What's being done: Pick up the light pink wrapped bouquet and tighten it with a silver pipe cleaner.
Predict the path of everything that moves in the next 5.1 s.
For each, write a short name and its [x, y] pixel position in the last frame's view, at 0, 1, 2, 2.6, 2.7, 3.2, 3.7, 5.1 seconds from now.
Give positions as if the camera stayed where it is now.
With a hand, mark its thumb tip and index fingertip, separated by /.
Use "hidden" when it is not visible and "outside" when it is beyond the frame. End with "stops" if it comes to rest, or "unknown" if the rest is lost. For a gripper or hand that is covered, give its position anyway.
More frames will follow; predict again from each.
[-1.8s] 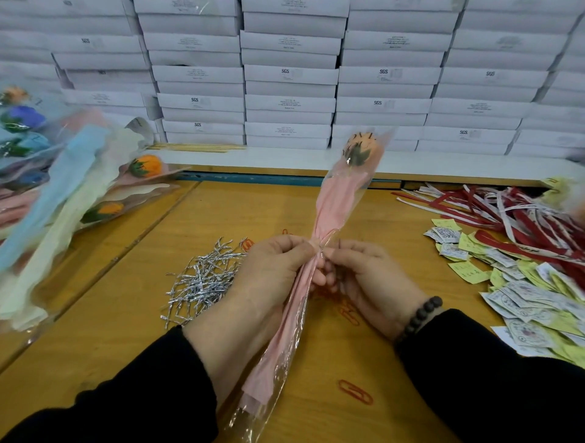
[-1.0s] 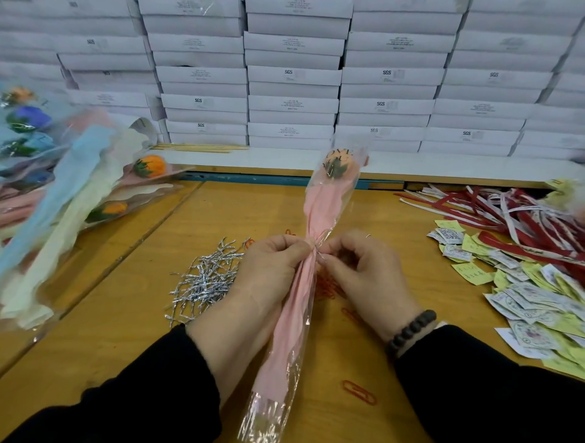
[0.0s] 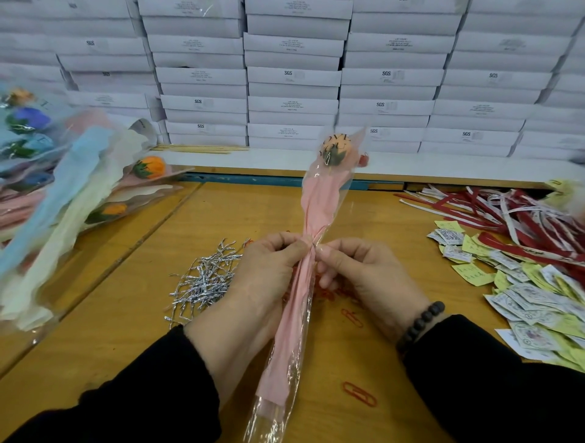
light pink wrapped rose bouquet: [306, 263] [310, 264] [323, 288] [296, 302] [293, 305] [289, 307] [303, 293] [304, 272]
silver twist tie: [314, 247] [316, 249] [324, 292] [276, 333] [268, 339] [262, 344] [302, 297] [307, 263]
left hand: [314, 240]/[316, 244] [322, 246]/[318, 244] [332, 300]/[330, 273] [313, 292]/[313, 284] [308, 298]/[309, 288] [309, 305]/[309, 293] [318, 311]/[315, 319] [316, 264]/[329, 279]
right hand: [310, 253]/[310, 264] [353, 219]/[350, 230] [347, 236]/[350, 224] [325, 234]/[321, 233] [327, 232]/[322, 239] [315, 246]/[317, 230] [361, 219]/[362, 215] [578, 211]/[571, 217]

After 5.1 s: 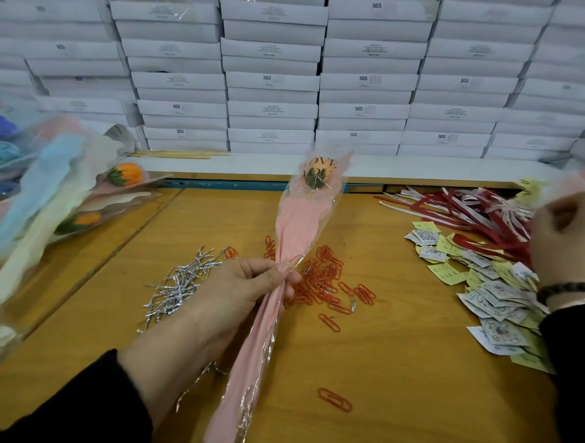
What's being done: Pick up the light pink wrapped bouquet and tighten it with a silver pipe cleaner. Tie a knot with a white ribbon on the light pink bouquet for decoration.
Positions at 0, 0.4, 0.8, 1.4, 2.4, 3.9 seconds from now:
light pink wrapped rose bouquet: [279, 279] [275, 274] [281, 274] [299, 277] [291, 273] [318, 272]
silver twist tie: [282, 269] [276, 266] hidden hidden [291, 270] [317, 258]
white ribbon with printed lettering: hidden [437, 254] [321, 290] [327, 295] [321, 303] [289, 250]
left hand: [291, 270]/[304, 285] [289, 268]/[289, 266] [294, 262]/[289, 248] [306, 267]/[294, 255] [259, 237]/[301, 265] [218, 218]/[190, 202]
right hand: [540, 210]/[536, 216] [391, 197]/[392, 192] [295, 261]/[287, 263] [291, 261]/[293, 267] [287, 262]/[277, 263] [311, 249]/[310, 256]

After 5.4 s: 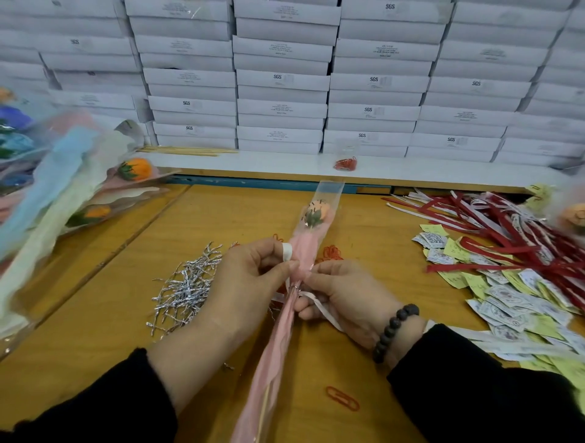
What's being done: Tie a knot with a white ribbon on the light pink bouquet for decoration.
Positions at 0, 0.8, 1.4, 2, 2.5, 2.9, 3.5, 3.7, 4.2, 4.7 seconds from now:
light pink wrapped rose bouquet: [292, 297] [296, 306] [295, 307] [295, 308] [296, 309] [300, 306] stops
white ribbon with printed lettering: [306, 294] [306, 297] [323, 294] [308, 305] [306, 287] [303, 260] [297, 280] [298, 276] [297, 284] [301, 285]
left hand: [295, 263]/[300, 267] [306, 280]/[296, 285] [308, 280]/[320, 228] [310, 270]/[307, 275] [295, 266]/[310, 267] [300, 261]/[311, 260] [293, 264]/[296, 277] stops
right hand: [292, 273]/[292, 284] [306, 289]/[311, 289] [375, 205]/[375, 199] [326, 277]/[330, 284] [304, 261]/[301, 268] [296, 281]/[287, 288] [297, 288]/[282, 256] [300, 278]/[293, 277] [291, 276]/[296, 292] [300, 292]/[310, 284]

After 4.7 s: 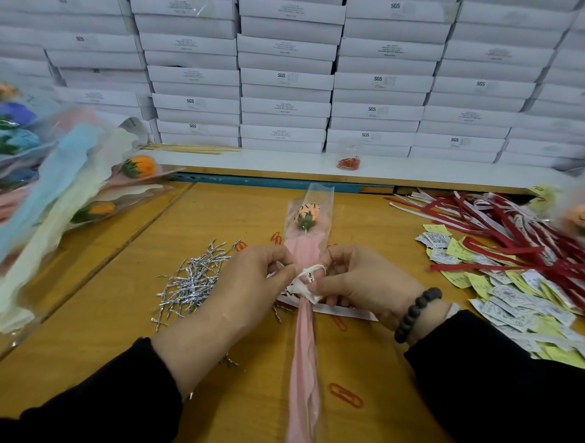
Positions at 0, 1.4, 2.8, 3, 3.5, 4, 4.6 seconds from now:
light pink wrapped rose bouquet: [305, 303] [310, 290] [319, 284] [315, 285] [297, 293] [293, 296] [294, 301]
white ribbon with printed lettering: [304, 283] [309, 273] [316, 265] [313, 265] [297, 275] [294, 275] [297, 283]
left hand: [300, 262]/[300, 276] [269, 246]/[258, 253] [298, 255]/[300, 271] [289, 270]/[284, 281] [265, 233]/[268, 239] [280, 238]/[286, 243] [300, 257]/[297, 291]
right hand: [304, 290]/[314, 282] [359, 272]/[355, 279] [328, 269]/[329, 270] [324, 267]/[328, 271] [307, 286]/[311, 292] [303, 293]/[305, 297] [308, 265]/[328, 292]

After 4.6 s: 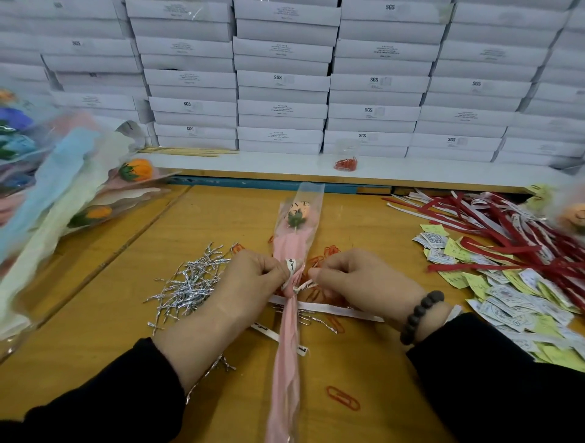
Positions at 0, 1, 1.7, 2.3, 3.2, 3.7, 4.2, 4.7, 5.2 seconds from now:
light pink wrapped rose bouquet: [291, 303] [289, 301] [293, 304] [308, 297] [308, 287] [303, 294] [302, 293] [299, 292] [284, 289]
white ribbon with printed lettering: [294, 285] [293, 274] [296, 283] [306, 279] [307, 269] [302, 277] [302, 280] [300, 275] [294, 280]
left hand: [296, 259]/[294, 294] [304, 270]/[299, 290] [305, 290]/[303, 300] [289, 280]/[291, 283] [290, 264]/[281, 270] [283, 262]/[282, 271] [279, 258]/[277, 270] [280, 244]/[280, 257] [292, 277]/[284, 231]
right hand: [305, 268]/[325, 294] [297, 278]/[276, 267] [295, 275]/[289, 276] [316, 273]/[316, 281] [322, 268]/[332, 268] [325, 274]/[335, 273] [337, 284]/[342, 282] [313, 268]/[316, 276] [317, 247]/[309, 274]

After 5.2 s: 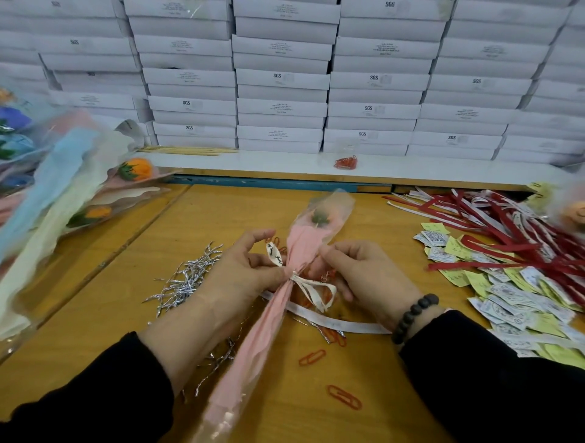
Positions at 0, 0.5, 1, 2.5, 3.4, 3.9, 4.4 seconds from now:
light pink wrapped rose bouquet: [284, 288] [287, 280] [277, 299] [222, 363] [243, 391] [237, 401] [229, 397]
white ribbon with printed lettering: [294, 279] [296, 284] [269, 317] hidden hidden hidden hidden
left hand: [293, 276]/[284, 230] [292, 283]/[298, 227] [298, 268]/[298, 253] [308, 235]/[297, 248] [310, 254]/[309, 264] [301, 254]/[299, 263] [294, 248]/[288, 259]
right hand: [317, 246]/[309, 272] [345, 215]/[336, 236] [310, 250]/[315, 253] [296, 268]/[292, 245] [308, 250]/[317, 263] [308, 237]/[307, 256] [438, 270]/[479, 268]

